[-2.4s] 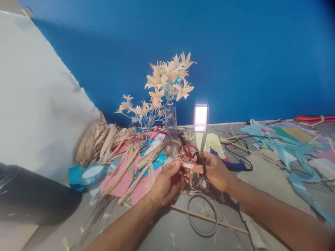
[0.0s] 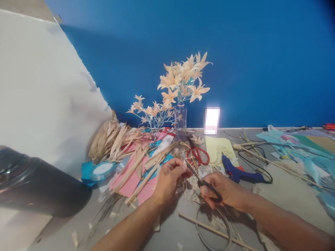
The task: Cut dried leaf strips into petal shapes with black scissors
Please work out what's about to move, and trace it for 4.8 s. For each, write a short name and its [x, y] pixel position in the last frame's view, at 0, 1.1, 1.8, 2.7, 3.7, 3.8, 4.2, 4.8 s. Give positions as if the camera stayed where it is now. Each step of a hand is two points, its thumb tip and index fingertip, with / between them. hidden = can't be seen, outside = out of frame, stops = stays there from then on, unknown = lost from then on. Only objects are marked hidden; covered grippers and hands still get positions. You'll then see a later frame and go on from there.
black-handled scissors: [200, 181] [199, 179] [202, 181] [203, 182] [202, 183] [202, 183] [211, 163] [212, 171]
small dried leaf piece: [185, 165] [190, 167] [186, 169] [187, 168] [185, 168] [185, 168] [197, 176] [202, 184]
left hand: [188, 167]/[184, 171] [194, 171]/[189, 172] [186, 170]/[184, 172] [187, 169]/[183, 170] [187, 169]/[182, 170] [186, 169]/[182, 170] [196, 177]/[194, 179] [206, 189]/[198, 189]
right hand: [200, 189]/[211, 205] [202, 187]/[202, 202] [206, 193]/[210, 203] [205, 199]/[220, 207] [203, 198]/[214, 205] [202, 198]/[215, 203] [201, 181]/[202, 174] [201, 192]/[202, 180]

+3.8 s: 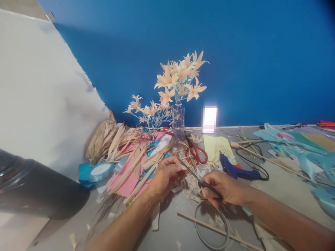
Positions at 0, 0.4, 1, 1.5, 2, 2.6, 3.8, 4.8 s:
black-handled scissors: [200, 181] [209, 161] [209, 169] [212, 168] [211, 168] [214, 164] [235, 137] [223, 147]
small dried leaf piece: [183, 167] [195, 174] [199, 182] [202, 182] [198, 182] [201, 181] [192, 131] hidden
left hand: [184, 167]/[180, 169] [194, 175]/[192, 178] [204, 187]/[196, 187] [204, 186]/[200, 187] [203, 187]/[200, 188] [197, 182]/[200, 186] [194, 135]/[196, 137] unknown
right hand: [200, 196]/[213, 201] [199, 179]/[200, 172] [199, 190]/[200, 178] [201, 188]/[205, 179] [200, 187]/[204, 179] [203, 184]/[207, 178] [224, 142]/[224, 149] [212, 156]/[216, 158]

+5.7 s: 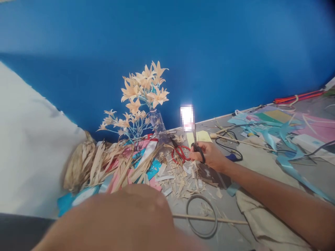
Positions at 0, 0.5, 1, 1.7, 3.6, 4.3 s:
black-handled scissors: [195, 144] [197, 145] [195, 148] [194, 152] [197, 143] [217, 123]
dark-framed eyeglasses: hidden [147, 185] [78, 185] [92, 151] hidden hidden
right hand: [189, 156]/[193, 156] [190, 156]/[194, 157] [188, 159]/[193, 160] [188, 163]/[192, 164] [191, 154]/[195, 156] [212, 123]/[209, 132]

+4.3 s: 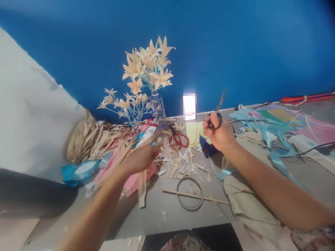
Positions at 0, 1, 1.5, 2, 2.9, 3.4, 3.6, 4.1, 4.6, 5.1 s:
black-handled scissors: [217, 114] [192, 132] [184, 145] [185, 147] [183, 153] [187, 142] [190, 137] [184, 149] [184, 151] [188, 142]
small dried leaf piece: hidden hidden [174, 157] [173, 153] [178, 159] [181, 152] [184, 146] [176, 161] [176, 161] [175, 159]
thin dried leaf strip: hidden hidden hidden hidden hidden [171, 175] [172, 160] hidden hidden hidden
right hand: [212, 113]/[207, 122] [185, 139]/[190, 146] [177, 156]/[179, 154] [176, 160]/[180, 154] [182, 166]/[180, 158] [184, 156]/[184, 151] [186, 150]/[186, 147] [181, 163]/[181, 157] [176, 165]/[179, 157] [183, 160]/[183, 155]

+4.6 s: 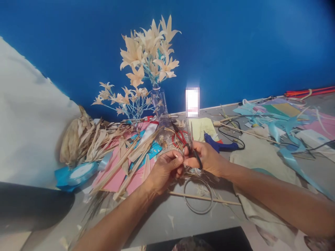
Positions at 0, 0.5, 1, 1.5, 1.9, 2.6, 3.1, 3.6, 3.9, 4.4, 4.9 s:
black-handled scissors: [192, 149] [197, 139] [200, 142] [188, 150] [187, 163] [186, 163] [187, 165] [193, 144] [196, 143] [181, 159] [180, 163]
small dried leaf piece: [183, 160] [183, 159] [178, 157] [175, 152] [167, 151] [167, 150] [166, 155] [176, 151] [183, 156] [169, 146] [170, 146]
left hand: [184, 157]/[180, 161] [180, 156]/[178, 162] [174, 153]/[172, 161] [170, 150]/[168, 155] [163, 148]/[162, 153] [162, 148]/[161, 153] [163, 149]/[160, 154] [174, 155]/[169, 155] [183, 161]/[179, 162] [173, 152]/[169, 156] [174, 153]/[169, 157]
right hand: [185, 165]/[187, 156] [193, 161]/[191, 154] [188, 164]/[191, 155] [186, 161]/[186, 161] [187, 174]/[189, 182] [187, 173]/[193, 182] [185, 178]/[199, 183] [183, 162]/[184, 154] [184, 157]/[187, 152] [177, 167]/[183, 180] [175, 174]/[184, 183]

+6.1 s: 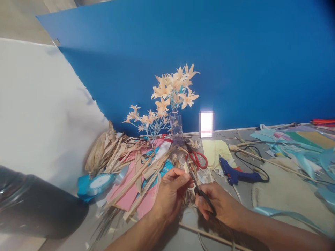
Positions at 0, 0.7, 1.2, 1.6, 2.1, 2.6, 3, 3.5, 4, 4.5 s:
black-handled scissors: [197, 188] [199, 188] [209, 177] [211, 172] [214, 169] [211, 174] [203, 187] [204, 186] [201, 185] [199, 188]
small dried leaf piece: [186, 168] [186, 168] [189, 170] [198, 178] [197, 180] [194, 178] [186, 172] [187, 175] [184, 169] [184, 170]
left hand: [190, 175]/[185, 179] [189, 176]/[183, 179] [189, 175]/[186, 178] [198, 184]/[193, 180] [199, 186]/[194, 177] [200, 184]/[196, 185] [190, 177]/[186, 177] [179, 166]/[184, 178] [187, 173]/[183, 176] [188, 174]/[183, 178]
right hand: [192, 200]/[206, 217] [204, 196]/[206, 219] [204, 187]/[204, 197] [200, 188]/[201, 181] [203, 182]/[205, 177] [196, 185]/[202, 181] [204, 202]/[212, 209] [202, 201]/[214, 206] [202, 196]/[211, 210] [196, 202]/[212, 214]

